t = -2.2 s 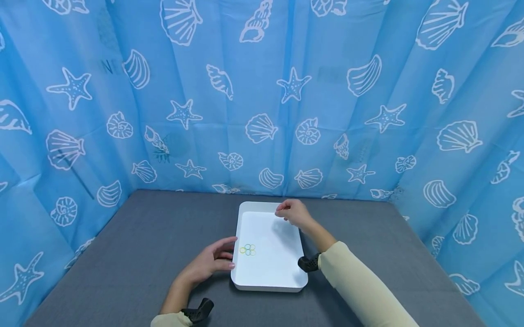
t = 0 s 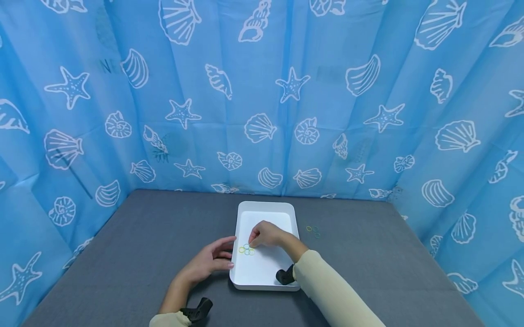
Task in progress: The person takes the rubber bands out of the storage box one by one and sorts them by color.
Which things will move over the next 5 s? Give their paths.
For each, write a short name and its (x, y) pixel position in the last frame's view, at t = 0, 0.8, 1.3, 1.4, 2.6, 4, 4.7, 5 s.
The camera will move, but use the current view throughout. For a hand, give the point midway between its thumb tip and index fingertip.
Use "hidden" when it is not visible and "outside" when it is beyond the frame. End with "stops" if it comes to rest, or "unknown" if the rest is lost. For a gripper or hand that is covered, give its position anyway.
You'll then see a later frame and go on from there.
yellow rubber band: (251, 246) (252, 246) (257, 236) (258, 235) (296, 226) (311, 234) stops
right hand: (256, 245) (257, 243) (262, 233) (264, 230) (301, 222) (317, 235) stops

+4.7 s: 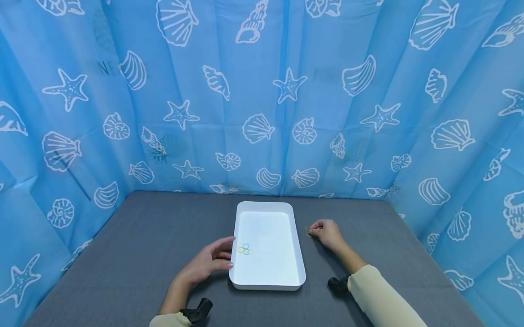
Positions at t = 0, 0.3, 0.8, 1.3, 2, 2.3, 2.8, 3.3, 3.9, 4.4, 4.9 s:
right hand: (316, 232) (316, 231) (312, 220) (300, 211) (275, 219) (265, 225) (254, 233) (250, 243) stops

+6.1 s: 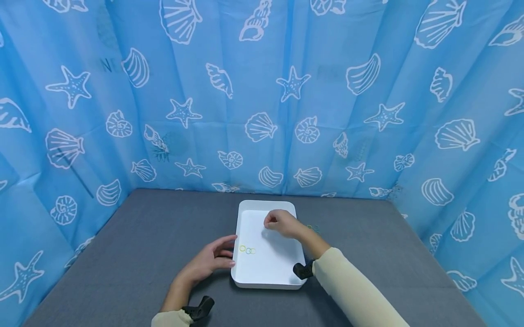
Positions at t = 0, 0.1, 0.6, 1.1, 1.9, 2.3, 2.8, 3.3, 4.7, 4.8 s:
green rubber band: (265, 227) (269, 226) (285, 225) (299, 231) (315, 238) (319, 240) (319, 240) (319, 240) hidden hidden
right hand: (271, 226) (274, 225) (290, 224) (305, 230) (321, 238) (326, 238) (326, 239) (326, 237) (298, 214) (295, 215)

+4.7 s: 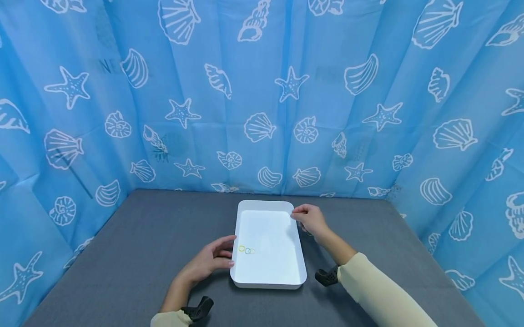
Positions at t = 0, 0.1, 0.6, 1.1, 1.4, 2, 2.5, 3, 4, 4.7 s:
yellow rubber band: (252, 251) (252, 251) (252, 251) (252, 251) (252, 251) (252, 251) (251, 250) (251, 251) (259, 240) (283, 226)
right hand: (297, 214) (294, 215) (281, 214) (265, 224) (258, 236) (256, 249) (255, 250) (256, 251) (264, 238) (288, 224)

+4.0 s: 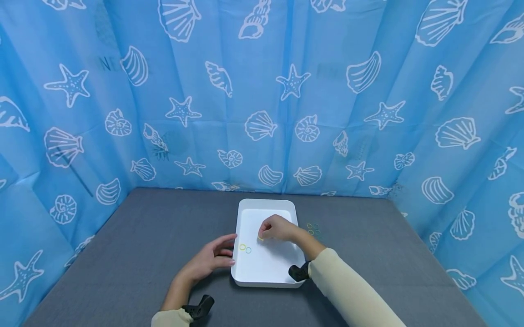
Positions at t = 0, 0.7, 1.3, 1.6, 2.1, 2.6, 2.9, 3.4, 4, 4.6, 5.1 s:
yellow rubber band: (260, 239) (284, 224) (301, 230) (305, 234) (311, 237) stops
right hand: (265, 237) (289, 223) (307, 226) (312, 231) (318, 234) (319, 237) (319, 238) (319, 238) (320, 235) (316, 226) (302, 218)

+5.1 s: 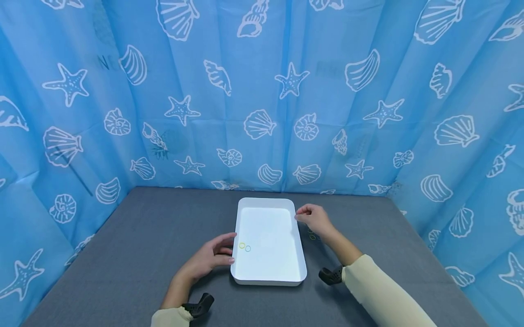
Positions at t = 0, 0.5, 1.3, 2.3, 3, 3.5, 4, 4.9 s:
green rubber band: (247, 248) (247, 248) (247, 248) (247, 247) (248, 245) (253, 238) (269, 230) (300, 236)
right hand: (301, 216) (280, 217) (255, 236) (252, 247) (253, 245) (259, 237) (274, 229) (306, 234)

